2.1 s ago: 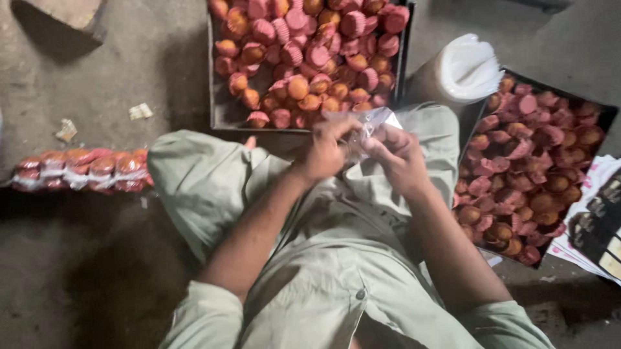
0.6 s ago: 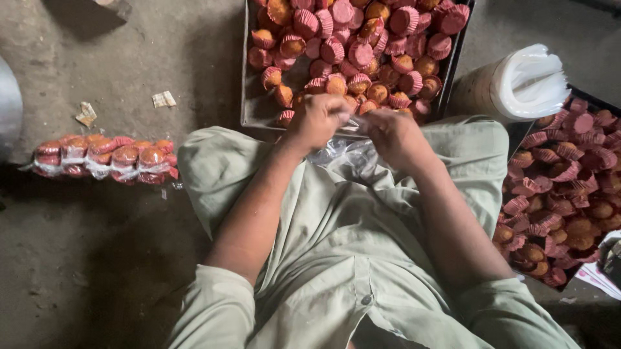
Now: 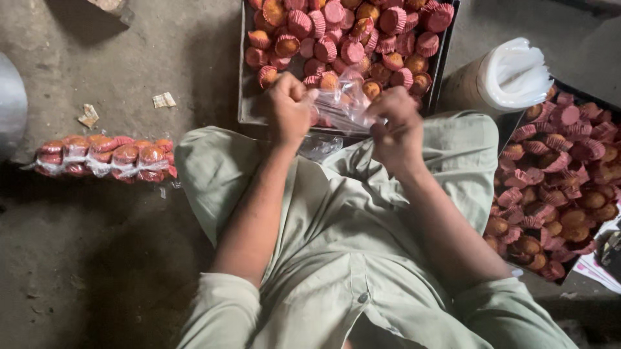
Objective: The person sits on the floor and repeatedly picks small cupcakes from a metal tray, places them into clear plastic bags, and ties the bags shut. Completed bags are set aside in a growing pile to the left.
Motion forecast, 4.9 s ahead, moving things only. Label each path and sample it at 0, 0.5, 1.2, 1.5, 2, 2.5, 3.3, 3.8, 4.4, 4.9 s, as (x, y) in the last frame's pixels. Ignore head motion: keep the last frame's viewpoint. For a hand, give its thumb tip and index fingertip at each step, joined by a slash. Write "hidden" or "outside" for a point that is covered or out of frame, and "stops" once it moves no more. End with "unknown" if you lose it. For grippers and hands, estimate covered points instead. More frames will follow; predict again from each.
clear plastic bag: (342, 105) (307, 63) (322, 31) (321, 41) (336, 85) (299, 76) (339, 142) (353, 98) (371, 125) (386, 126)
handful of cupcakes in pink liners: hidden hidden hidden (347, 79) (369, 95) (429, 91) (376, 145) (372, 138) (371, 124) hidden
left hand: (320, 92)/(310, 98) (289, 73)/(284, 62) (320, 75)/(310, 47) (329, 83)/(338, 66) (344, 94)/(345, 86) (300, 78)/(296, 66) (339, 117)/(352, 112) (350, 109)/(370, 76) (355, 123)/(389, 105) (382, 119)/(405, 107)
right hand: (370, 129)/(365, 118) (350, 112)/(344, 89) (341, 82)/(351, 59) (349, 89)/(360, 68) (357, 96)/(368, 76) (417, 90)/(444, 79) (375, 167)/(378, 123) (369, 153)/(367, 145) (371, 143)/(361, 121) (376, 136)/(370, 125)

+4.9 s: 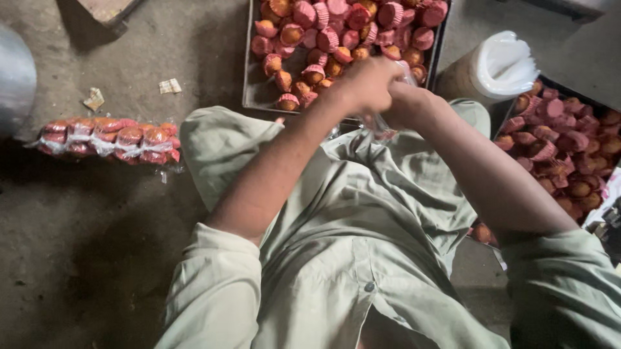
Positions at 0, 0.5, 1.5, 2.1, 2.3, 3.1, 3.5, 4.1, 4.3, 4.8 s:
clear plastic bag: (386, 107) (362, 67) (253, 13) (259, 15) (266, 18) (377, 78) (404, 89) (437, 154) (438, 157) (430, 162)
handful of cupcakes in pink liners: hidden hidden (255, 16) (260, 17) (266, 19) hidden hidden (414, 167) (416, 167) (409, 174)
handful of cupcakes in pink liners: hidden hidden hidden hidden (318, 56) (389, 62) (415, 103) (445, 151) (450, 153) (440, 157)
left hand: (383, 97)/(404, 87) (342, 68)/(364, 59) (233, 23)/outside (243, 24)/outside (247, 29)/outside (357, 70)/(390, 44) (425, 78)/(447, 72) (507, 190)/(509, 188) (507, 199)/(515, 196) (509, 196)/(527, 194)
right hand: (376, 118)/(371, 109) (358, 99)/(356, 98) (303, 87)/(309, 63) (312, 76)/(306, 54) (314, 68)/(313, 53) (372, 95)/(367, 78) (426, 109)/(420, 98) (452, 187)/(448, 170) (446, 185)/(442, 166) (444, 178)/(428, 169)

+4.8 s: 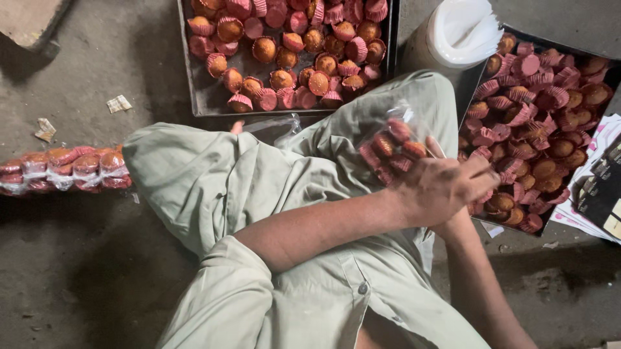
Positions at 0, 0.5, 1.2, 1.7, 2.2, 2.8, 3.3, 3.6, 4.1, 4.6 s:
clear plastic bag: (396, 145) (401, 149) (392, 150) (398, 151) (357, 164) (361, 120) (408, 136) (401, 133) (398, 138) (87, 89)
left hand: (472, 179)/(490, 175) (473, 191)/(469, 200) (464, 188)/(468, 191) (404, 174)/(402, 167) (341, 175)/(346, 153) (347, 156)/(352, 153) (425, 170)/(444, 129) (411, 171)/(437, 135) (407, 155)/(413, 152) (41, 97)/(61, 85)
right hand: (417, 157)/(402, 149) (424, 188)/(439, 161) (417, 189)/(430, 158) (423, 208)/(419, 198) (374, 179)/(377, 170) (360, 165)/(356, 134) (441, 147)/(452, 145) (415, 173)/(415, 151) (432, 158)/(424, 143) (387, 120)/(390, 121)

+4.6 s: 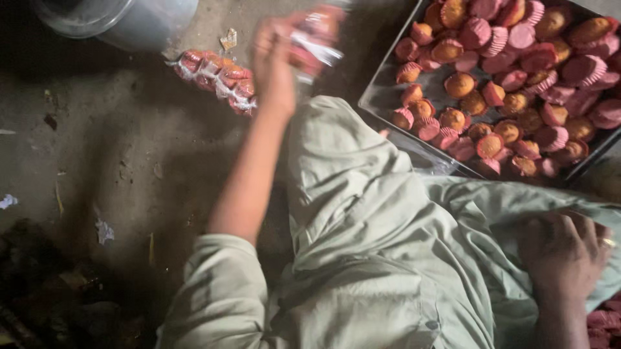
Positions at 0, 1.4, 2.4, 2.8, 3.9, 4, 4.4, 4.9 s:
clear plastic bag: (312, 41) hidden hidden (291, 112) stops
clear plastic bag: hidden (466, 186) (485, 177) (444, 13) outside (433, 13) (478, 42) (486, 104)
handful of cupcakes in pink liners: hidden hidden hidden hidden (425, 53) (426, 63) (485, 97) (527, 155)
left hand: (282, 31)/(299, 28) (438, 160)/(435, 155) (492, 200)/(514, 199) (444, 58)/(413, 10) (426, 37)/(429, 25) (432, 44)/(434, 34) (474, 83)/(485, 79) (472, 98)/(461, 129)
right hand: (546, 229)/(548, 231) (512, 191)/(514, 189) (480, 205)/(491, 183) (497, 112)/(518, 97) (459, 93)/(466, 73) (453, 88)/(464, 70) (478, 102)/(526, 76) (507, 161)/(554, 136)

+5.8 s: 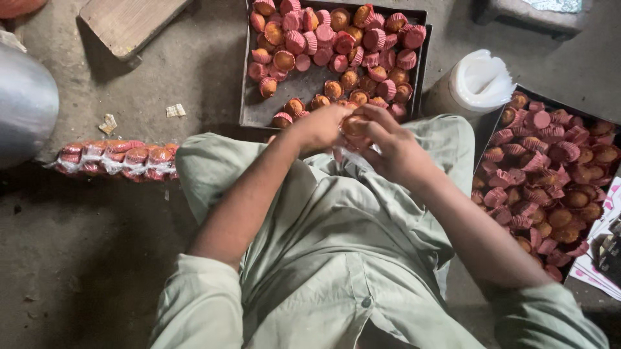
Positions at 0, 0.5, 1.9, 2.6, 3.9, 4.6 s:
clear plastic bag: (351, 145) (366, 131) (270, 52) (264, 56) (395, 122) (416, 155)
handful of cupcakes in pink liners: (357, 128) (378, 107) (269, 52) (262, 58) hidden (398, 163)
handful of cupcakes in pink liners: hidden hidden (314, 120) (303, 115) hidden (422, 152)
left hand: (346, 140)/(365, 130) (388, 116)/(396, 111) (247, 61)/(251, 29) (244, 66)/(244, 32) (415, 101)/(437, 78) (482, 201)/(483, 199)
right hand: (356, 150)/(355, 127) (345, 129)/(338, 121) (314, 117)/(317, 99) (301, 127)/(307, 102) (391, 145)/(385, 136) (430, 232)/(440, 203)

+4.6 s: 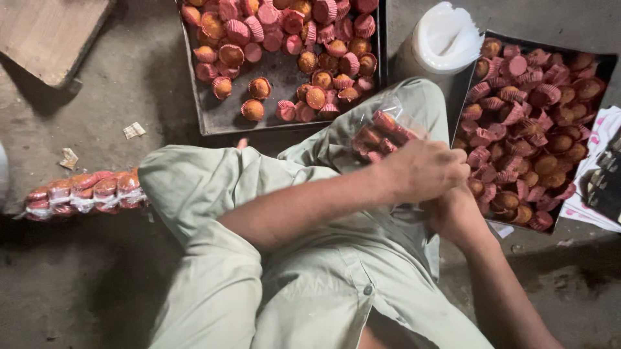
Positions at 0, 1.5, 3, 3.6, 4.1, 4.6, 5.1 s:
clear plastic bag: (149, 180) (149, 180) (149, 180) (149, 180) (149, 180) (149, 180) (161, 183)
clear plastic bag: (386, 134) (379, 125) (398, 141) (153, 103) (49, 154) (42, 162) (42, 162)
left hand: (458, 175)/(459, 172) (360, 162)/(363, 157) (425, 171)/(436, 171) (105, 112)/(120, 109) (6, 144)/(11, 144) (94, 155)/(72, 156) (204, 173)/(191, 164)
right hand: (414, 209)/(419, 179) (370, 174)/(373, 141) (437, 185)/(431, 166) (447, 130)/(450, 135) (455, 133)/(458, 137) unknown

